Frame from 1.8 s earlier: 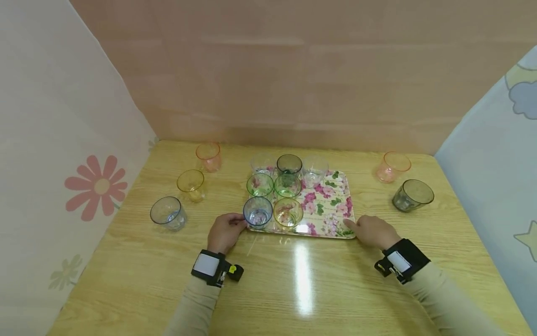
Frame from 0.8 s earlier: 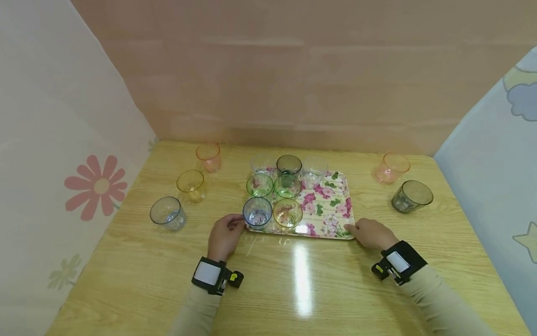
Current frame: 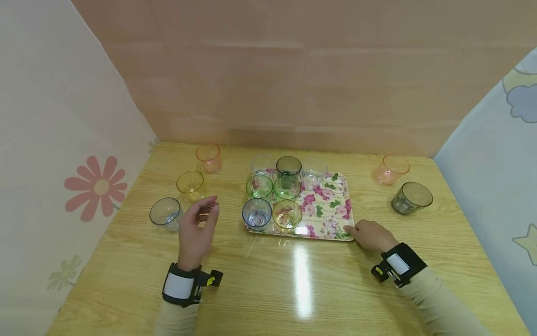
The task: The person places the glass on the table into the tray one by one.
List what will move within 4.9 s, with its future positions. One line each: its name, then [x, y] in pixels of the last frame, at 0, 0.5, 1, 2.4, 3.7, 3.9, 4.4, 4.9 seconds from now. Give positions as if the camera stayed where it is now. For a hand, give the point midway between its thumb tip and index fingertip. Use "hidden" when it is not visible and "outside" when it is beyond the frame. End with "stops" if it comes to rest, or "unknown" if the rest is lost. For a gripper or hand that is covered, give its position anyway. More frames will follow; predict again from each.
blue-tinted glass: [167, 215] [167, 215] [167, 215] [167, 217] [217, 229] [241, 233] [289, 247] [297, 252]
left hand: [218, 205] [139, 194] [151, 206] [170, 210] [225, 229] [245, 234] [292, 251] [295, 250]
right hand: [359, 239] [359, 240] [358, 240] [358, 240] [363, 197] [351, 195] [320, 211] [313, 225]

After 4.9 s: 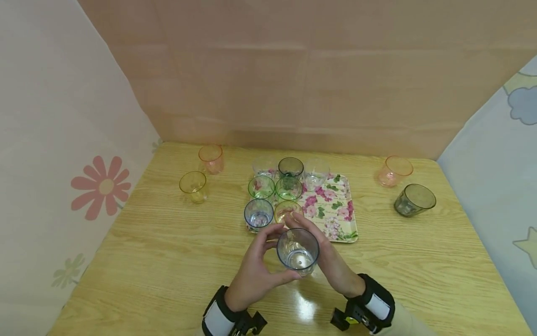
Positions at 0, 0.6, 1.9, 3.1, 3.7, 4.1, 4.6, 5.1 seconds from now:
blue-tinted glass: [298, 252] [298, 252] [319, 234] [323, 199] [319, 197] stops
left hand: [296, 251] [286, 250] [247, 227] [250, 229] stops
right hand: [314, 226] [308, 247] [328, 231] [330, 197] [324, 196] stops

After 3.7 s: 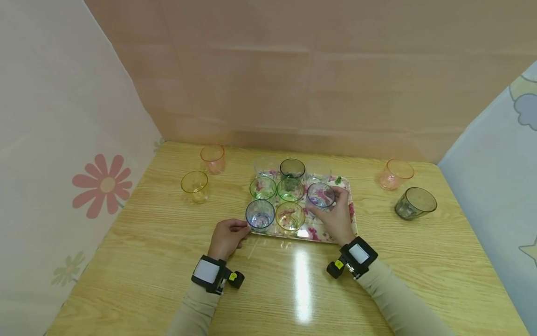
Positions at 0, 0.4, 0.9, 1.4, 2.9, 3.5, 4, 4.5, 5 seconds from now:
left hand: [252, 230] [251, 230] [251, 230] [251, 230] [251, 230] [251, 230] [252, 231] [247, 224] [200, 187]
right hand: [325, 198] [324, 197] [322, 197] [323, 196] [362, 227] [362, 244] stops

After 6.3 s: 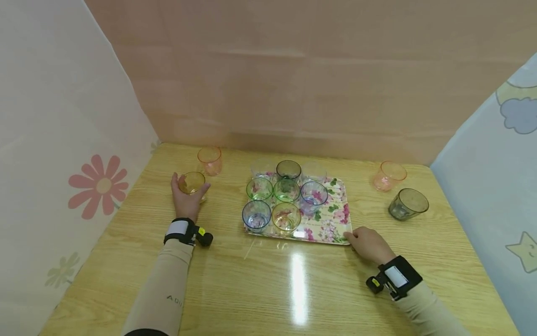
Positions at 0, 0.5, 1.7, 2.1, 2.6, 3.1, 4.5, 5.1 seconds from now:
yellow-tinted glass: [193, 188] [193, 188] [201, 192] [212, 196] [234, 197] [265, 206] [312, 223] [325, 221]
left hand: [192, 177] [199, 180] [208, 184] [219, 190] [242, 195] [276, 205] [302, 217] [239, 191]
right hand: [356, 244] [357, 244] [356, 244] [357, 244] [360, 240] [354, 210] [324, 223] [336, 221]

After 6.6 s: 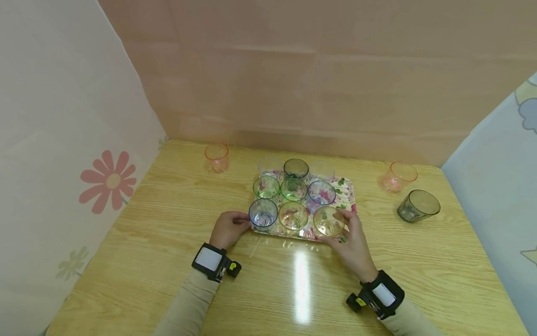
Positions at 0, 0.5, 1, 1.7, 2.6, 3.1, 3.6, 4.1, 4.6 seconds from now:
left hand: [253, 223] [254, 224] [253, 224] [254, 224] [253, 224] [253, 224] [253, 224] [253, 223] [236, 182]
right hand: [335, 226] [331, 226] [329, 226] [329, 225] [369, 221] [365, 241] [364, 247] stops

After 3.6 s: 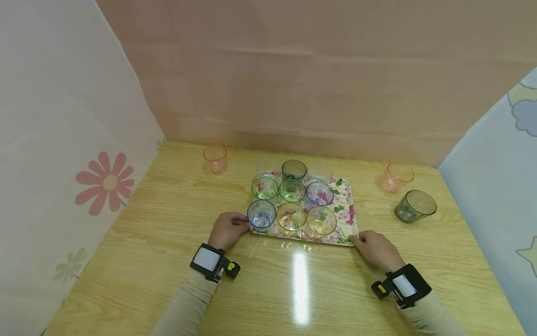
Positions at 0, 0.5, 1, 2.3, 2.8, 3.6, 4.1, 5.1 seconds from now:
pink-tinted glass: [216, 159] [216, 159] [216, 159] [216, 159] [216, 159] [218, 160] [241, 162] hidden
left hand: [252, 225] [252, 224] [234, 183] [214, 156] [217, 157] [218, 154] [245, 159] unknown

